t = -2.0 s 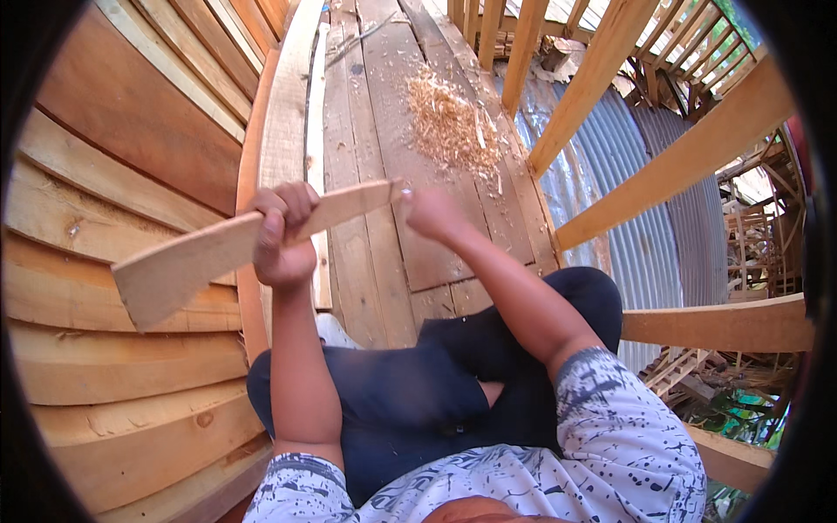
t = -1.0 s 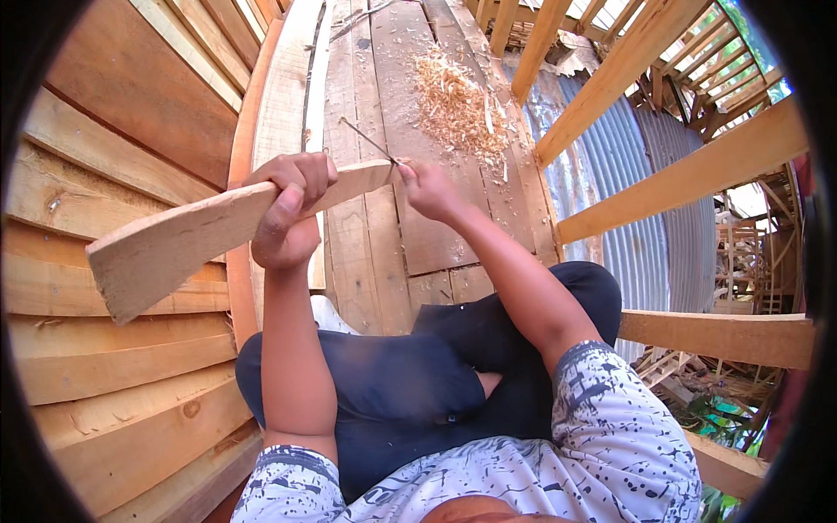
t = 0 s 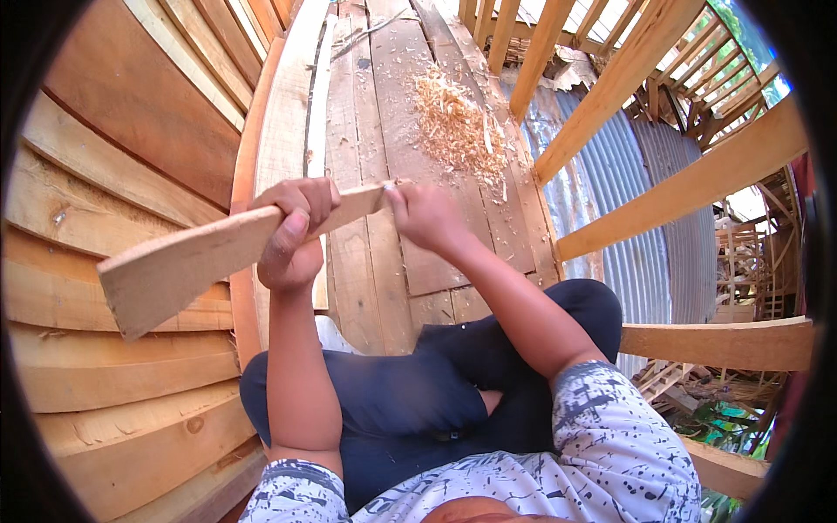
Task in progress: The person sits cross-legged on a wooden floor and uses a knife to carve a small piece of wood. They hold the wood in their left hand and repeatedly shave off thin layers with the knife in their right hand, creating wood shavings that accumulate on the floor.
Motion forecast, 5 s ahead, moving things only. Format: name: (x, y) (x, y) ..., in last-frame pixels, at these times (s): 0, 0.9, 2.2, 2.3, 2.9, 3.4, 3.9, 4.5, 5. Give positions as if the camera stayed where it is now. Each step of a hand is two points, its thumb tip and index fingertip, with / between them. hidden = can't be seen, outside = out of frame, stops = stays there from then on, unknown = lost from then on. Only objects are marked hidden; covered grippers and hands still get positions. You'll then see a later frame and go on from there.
flat tapered wooden piece: (333, 209) (343, 208) (333, 196) (333, 193) (339, 200) (362, 228) (373, 221) (365, 222) (374, 211)
small carving knife: (383, 188) (419, 190) (423, 172) (422, 171) (378, 188) (369, 195) (394, 192) (388, 206) (430, 183)
left hand: (302, 221)/(296, 232) (312, 224)/(304, 234) (248, 196)/(237, 153) (237, 206)/(238, 147) (187, 276)/(275, 206) (227, 357)/(279, 265) (174, 333)/(292, 270) (174, 333)/(278, 264) (178, 324)/(287, 263)
right hand: (389, 199)/(395, 210) (433, 206)/(439, 211) (429, 170)/(439, 188) (426, 172)/(436, 191) (390, 197)/(398, 210) (393, 210)/(405, 222) (406, 207)/(415, 224) (392, 213)/(406, 222) (411, 200)/(421, 211)

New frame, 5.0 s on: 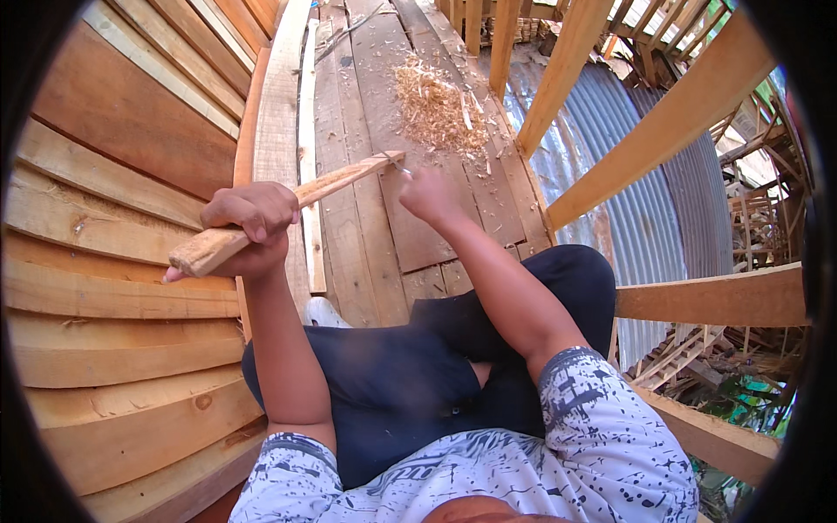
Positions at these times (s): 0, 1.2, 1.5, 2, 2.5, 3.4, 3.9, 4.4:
flat tapered wooden piece: (315, 188) (291, 188) (284, 189) (294, 186) (289, 184) (293, 184) (299, 185) (283, 201)
small carving knife: (398, 166) (365, 171) (378, 165) (385, 162) (384, 160) (380, 163) (389, 159) (374, 158)
left hand: (166, 294)/(248, 240) (154, 293)/(224, 233) (154, 292)/(219, 227) (162, 298)/(228, 231) (160, 296)/(229, 230) (160, 291)/(232, 231) (165, 295)/(240, 233) (139, 302)/(202, 244)
right hand: (381, 184)/(394, 194) (370, 171)/(382, 185) (377, 170)/(386, 186) (375, 171)/(387, 184) (377, 166)/(384, 179) (382, 168)/(390, 182) (400, 171)/(409, 173) (377, 172)/(385, 186)

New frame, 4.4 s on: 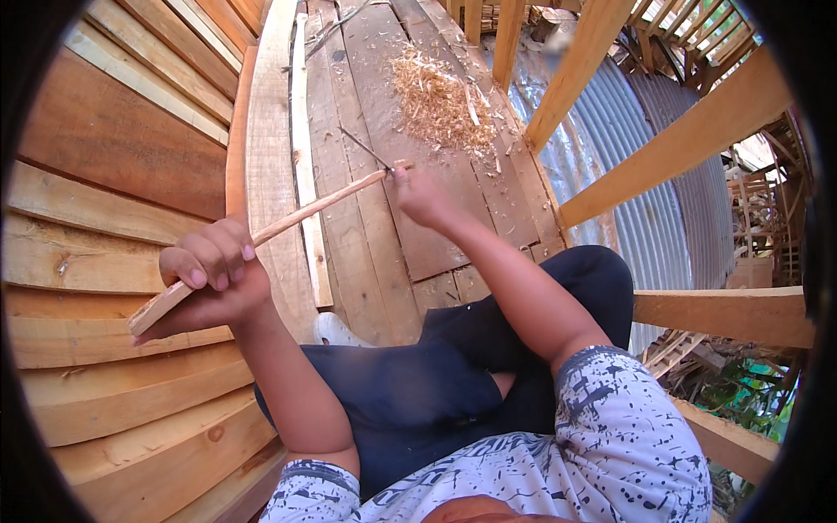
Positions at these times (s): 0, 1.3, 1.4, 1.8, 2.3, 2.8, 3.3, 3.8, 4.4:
flat tapered wooden piece: (285, 224) (275, 232) (275, 232) (281, 230) (283, 234) (277, 229) (254, 245) (249, 247) (246, 251)
small carving knife: (378, 160) (382, 164) (373, 165) (401, 175) (409, 162) (393, 173) (370, 178) (377, 184) (381, 176)
left hand: (137, 352)/(197, 286) (141, 358)/(199, 287) (141, 359)/(202, 289) (143, 359)/(204, 292) (146, 359)/(212, 293) (140, 345)/(201, 292) (129, 343)/(180, 306) (121, 355)/(173, 306) (123, 363)/(168, 307)
right hand: (382, 175)/(391, 189) (404, 176)/(411, 177) (396, 178)/(403, 179) (392, 191)/(400, 192) (417, 177)/(424, 179) (396, 184)/(405, 192) (393, 186)/(405, 189) (396, 191)/(407, 200) (402, 183)/(411, 186)

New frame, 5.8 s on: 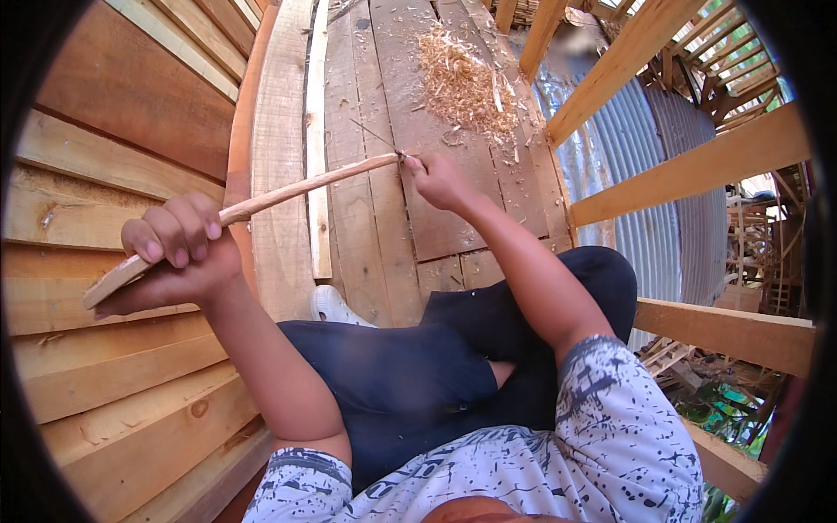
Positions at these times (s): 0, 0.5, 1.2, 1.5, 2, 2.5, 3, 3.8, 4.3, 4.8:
flat tapered wooden piece: (259, 203) (262, 197) (272, 198) (277, 197) (273, 200) (269, 200) (245, 211) (216, 222) stops
small carving knife: (392, 148) (395, 152) (346, 150) (395, 145) (396, 147) (424, 146) (432, 123) (464, 136) (479, 134) (429, 195)
left hand: (102, 330)/(155, 267) (111, 345)/(157, 249) (120, 371)/(161, 236) (126, 370)/(168, 239) (128, 369)/(172, 251) (115, 358)/(173, 253) (93, 353)/(144, 280) (89, 366)/(120, 293) stops
right hand: (391, 162)/(401, 178) (392, 157)/(401, 177) (381, 154)/(390, 169) (395, 153)/(402, 166) (394, 158)/(403, 171) (432, 156)/(444, 162) (442, 134)/(449, 141) (483, 153)/(480, 142) (498, 150)/(495, 138) (456, 187)/(443, 178)

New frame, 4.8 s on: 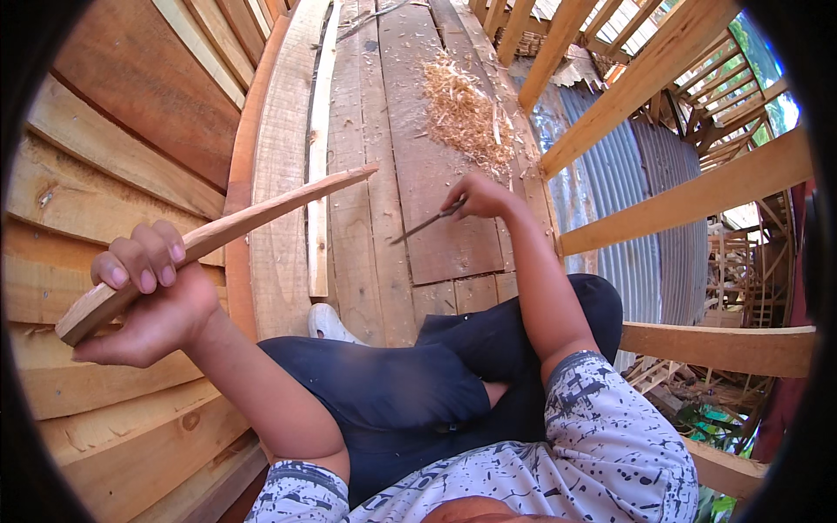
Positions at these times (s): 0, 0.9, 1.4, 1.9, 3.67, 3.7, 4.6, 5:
flat tapered wooden piece: (232, 226) (236, 223) (295, 205) (317, 203) (451, 265) (450, 265) (508, 266) (465, 250)
small carving knife: (432, 220) (498, 163) (430, 163) (412, 171) hidden hidden hidden hidden
left hand: (80, 361)/(122, 289) (80, 356)/(119, 288) (113, 321)/(186, 249) (140, 289)/(210, 227) (421, 259)/(423, 204) (427, 250)/(427, 201) (562, 216)/(524, 201) (479, 169)/(456, 164)
right hand: (458, 214)/(447, 204) (514, 179)/(516, 170) (432, 166)/(434, 176) (416, 179)/(421, 194) (481, 198)/(479, 193) (482, 196)/(480, 192) (498, 180)/(488, 189) (497, 175)/(481, 186)

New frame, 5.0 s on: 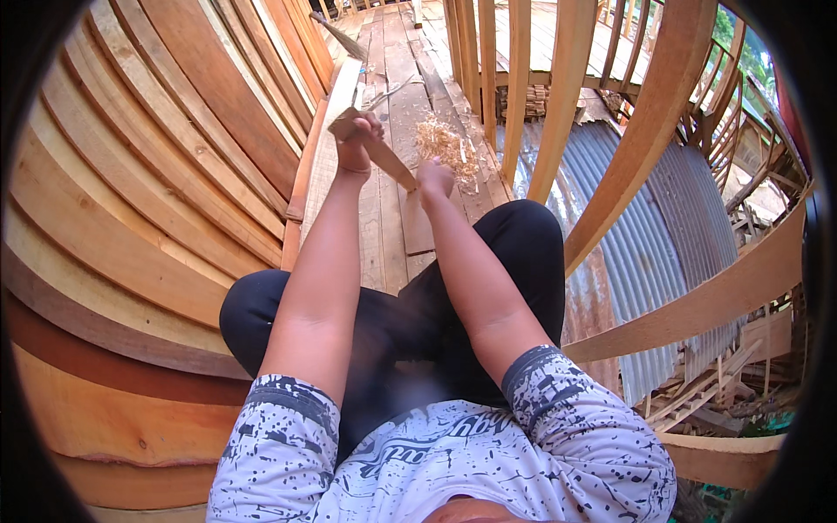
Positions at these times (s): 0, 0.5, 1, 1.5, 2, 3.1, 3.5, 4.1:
flat tapered wooden piece: (382, 156) (358, 154) (348, 162) (345, 167) (335, 160) (333, 156) (333, 153) (340, 144)
small carving knife: hidden hidden (413, 187) (404, 191) (394, 180) (402, 181) (398, 186) (414, 187)
left hand: (365, 113)/(372, 124) (313, 123)/(337, 125) (281, 162)/(310, 156) (283, 187)/(312, 177) (266, 181)/(299, 175) (264, 175)/(299, 170) (273, 174)/(307, 171) (296, 169)/(320, 168)
right hand: (435, 158)/(435, 173) (448, 176)/(449, 188) (414, 191)/(415, 209) (406, 198)/(411, 213) (399, 189)/(403, 205) (402, 186)/(409, 196) (400, 191)/(407, 199) (412, 190)/(419, 201)

